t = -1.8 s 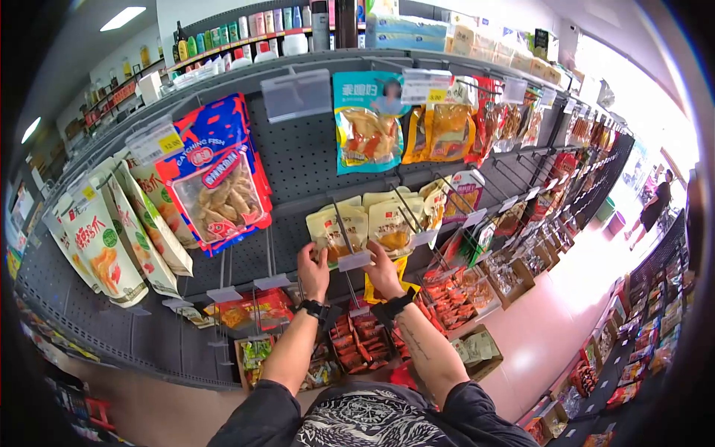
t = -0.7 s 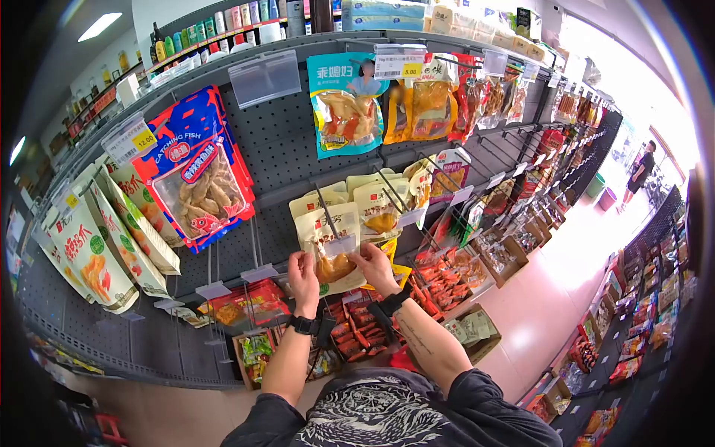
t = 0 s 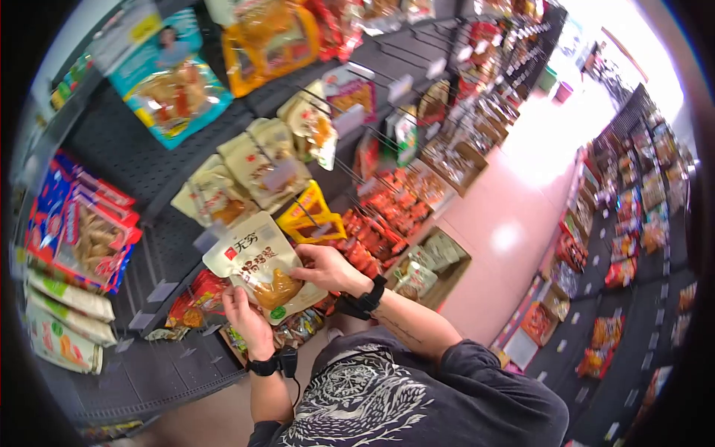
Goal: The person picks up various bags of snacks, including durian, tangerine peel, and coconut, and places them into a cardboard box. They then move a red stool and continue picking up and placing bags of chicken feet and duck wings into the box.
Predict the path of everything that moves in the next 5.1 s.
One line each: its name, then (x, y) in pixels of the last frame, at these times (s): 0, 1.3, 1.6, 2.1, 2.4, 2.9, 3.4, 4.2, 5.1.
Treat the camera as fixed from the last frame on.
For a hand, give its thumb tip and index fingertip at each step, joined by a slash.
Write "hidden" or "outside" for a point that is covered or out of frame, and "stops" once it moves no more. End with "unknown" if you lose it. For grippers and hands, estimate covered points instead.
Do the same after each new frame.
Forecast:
cream chicken snack pouch: (217, 199) (215, 204) (222, 197) (226, 224) (234, 245) (266, 276) (427, 277) hidden hidden
cream chicken snack pouch: hidden hidden hidden hidden (214, 197) (214, 197) (214, 197) (215, 198) (226, 261)
left hand: (237, 289)/(241, 287) (211, 225)/(198, 223) (217, 226)/(202, 222) (202, 242)/(202, 241) (208, 260)/(208, 258) (245, 285)/(242, 283) (369, 303)/(366, 290) (217, 229)/(200, 229) (209, 281)/(210, 285)
right hand: (292, 272)/(294, 261) (299, 240)/(297, 224) (237, 215)/(243, 188) (244, 227)/(245, 222) (251, 243)/(256, 241) (290, 275)/(290, 263) (436, 287)/(438, 283) (353, 297)/(350, 294) (256, 273)/(262, 255)

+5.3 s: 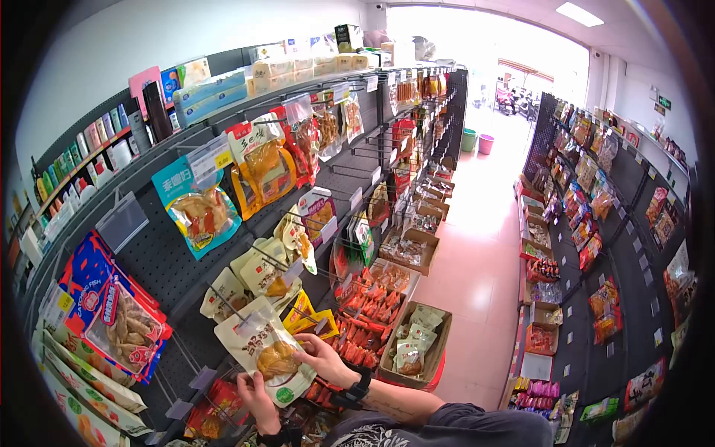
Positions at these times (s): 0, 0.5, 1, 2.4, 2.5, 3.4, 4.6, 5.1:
cream chicken snack pouch: (268, 351) (306, 353) (406, 337) hidden hidden hidden hidden hidden
cream chicken snack pouch: (226, 297) (226, 297) (226, 297) (254, 336) (256, 339) (280, 339) (404, 352) hidden
left hand: (256, 373)/(257, 377) (297, 379)/(299, 383) (393, 369)/(387, 362) (237, 353)/(242, 359) (239, 354)/(245, 360) (277, 365)/(279, 362) (276, 306)/(262, 303) (261, 291)/(257, 292)
right hand: (294, 354)/(293, 340) (332, 354)/(326, 339) (420, 347)/(414, 338) (277, 347)/(274, 338) (282, 348)/(278, 340) (325, 346)/(317, 338) (392, 330)/(390, 325) (290, 284)/(295, 276)

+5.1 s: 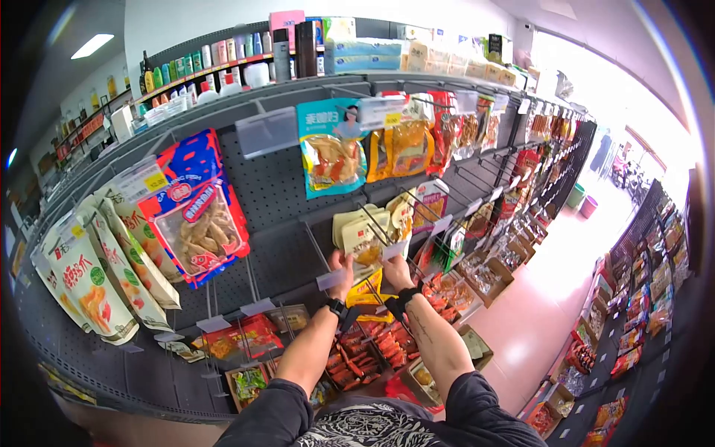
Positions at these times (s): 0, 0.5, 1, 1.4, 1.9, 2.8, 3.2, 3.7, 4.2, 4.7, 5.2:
cream chicken snack pouch: (366, 240) (382, 283) (424, 332) (463, 359) (438, 369) hidden hidden hidden hidden hidden hidden
cream chicken snack pouch: hidden (360, 236) (360, 236) (360, 236) (360, 236) (370, 248) (378, 270) (414, 316) (462, 365) hidden hidden
left hand: (351, 253)/(346, 252) (365, 284)/(367, 282) (404, 335)/(404, 332) (440, 369)/(437, 361) (395, 337)/(389, 328) (359, 262)/(357, 266) (358, 275)/(357, 281) (394, 317)/(393, 322) (431, 365)/(431, 363) (368, 263)/(354, 252) (347, 248)/(335, 240)
right hand: (379, 258)/(386, 253) (403, 284)/(400, 281) (435, 333)/(431, 328) (466, 371)/(463, 372) (447, 369)/(450, 367) (380, 266)/(388, 259) (390, 281)/(390, 281) (420, 331)/(420, 323) (459, 377)/(461, 373) (430, 320)/(430, 314) (368, 254)/(378, 248)

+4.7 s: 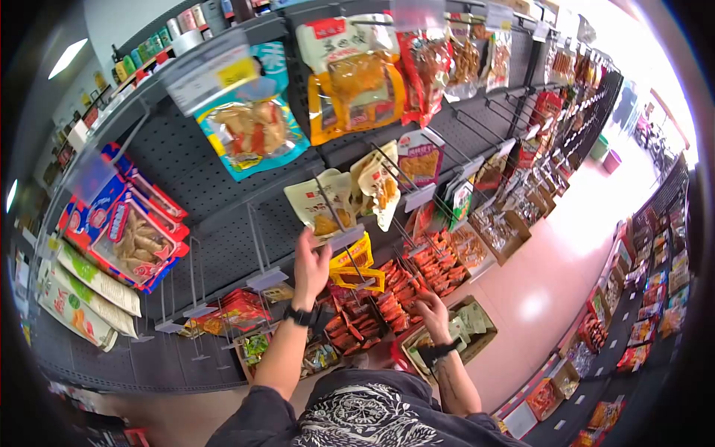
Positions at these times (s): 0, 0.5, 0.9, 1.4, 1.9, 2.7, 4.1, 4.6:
cream chicken snack pouch: (323, 207) (326, 208) (340, 253) (374, 288) (460, 346) hidden hidden hidden
cream chicken snack pouch: hidden hidden (319, 203) (319, 203) (319, 203) (325, 210) (446, 339) (436, 345)
left hand: (330, 245)/(313, 231) (308, 224)/(295, 215) (314, 267)/(309, 254) (352, 303)/(348, 288) (401, 346)/(404, 341) (311, 220)/(313, 226) (411, 341)/(410, 330) (371, 277)/(367, 266)
right hand: (418, 302)/(419, 294) (340, 226)/(355, 216) (355, 264)/(356, 260) (393, 297)/(397, 287) (462, 358)/(467, 353) (367, 258)/(375, 241) (450, 354)/(452, 346) (440, 347)/(440, 343)

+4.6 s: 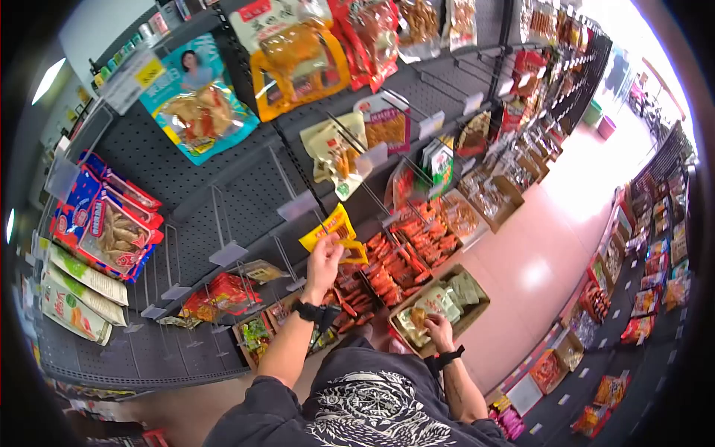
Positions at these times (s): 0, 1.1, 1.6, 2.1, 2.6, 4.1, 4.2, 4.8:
cream chicken snack pouch: (340, 154) (370, 199) (432, 312) (424, 319) hidden hidden hidden hidden
cream chicken snack pouch: hidden (336, 149) (336, 149) (336, 149) (337, 144) (384, 221) (403, 254) (430, 310)
left hand: (340, 248)/(336, 237) (350, 201)/(350, 207) (407, 311)/(409, 308) (372, 247)/(372, 240) (339, 166)/(327, 161) (365, 227)/(366, 224) (382, 255)/(381, 250) (325, 199)/(319, 194)
right hand: (426, 320)/(427, 315) (391, 208)/(390, 205) (437, 323)/(441, 316) (429, 326)/(435, 321) (360, 181)/(375, 171) (402, 224)/(408, 215) (415, 259)/(417, 250) (447, 317)/(456, 314)

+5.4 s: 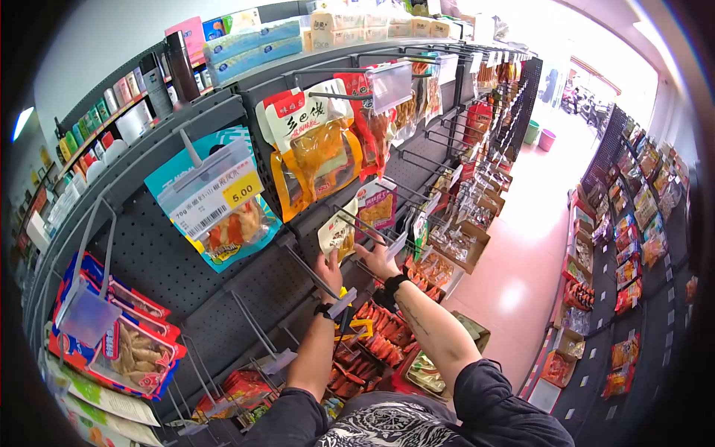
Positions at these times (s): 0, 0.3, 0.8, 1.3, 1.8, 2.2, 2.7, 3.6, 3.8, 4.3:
cream chicken snack pouch: (338, 232) (360, 253) (400, 276) (443, 342) hidden hidden hidden hidden hidden hidden
red plastic stool: (404, 377) (404, 377) (404, 377) (404, 377) (466, 376) (467, 368) (477, 350) hidden hidden hidden
purple and white snack pouch: (377, 207) (377, 207) (377, 207) (377, 207) (377, 207) (377, 207) (377, 207) (377, 207) (372, 210) (437, 229)
left hand: (337, 251)/(332, 248) (357, 270)/(357, 266) (396, 288)/(397, 284) (440, 355)/(436, 353) (467, 374)/(457, 373) (471, 367)/(465, 369) (480, 341)/(478, 344) (372, 218)/(342, 229) (374, 221)/(352, 219) (426, 242)/(422, 242)
right hand: (356, 246)/(369, 231) (375, 258)/(374, 254) (420, 275)/(418, 268) (510, 396)/(508, 394) (539, 407)/(537, 405) (564, 343)/(560, 343) (540, 280)/(536, 279) (499, 225)/(492, 225) (492, 225)/(486, 226) (469, 213)/(451, 212)

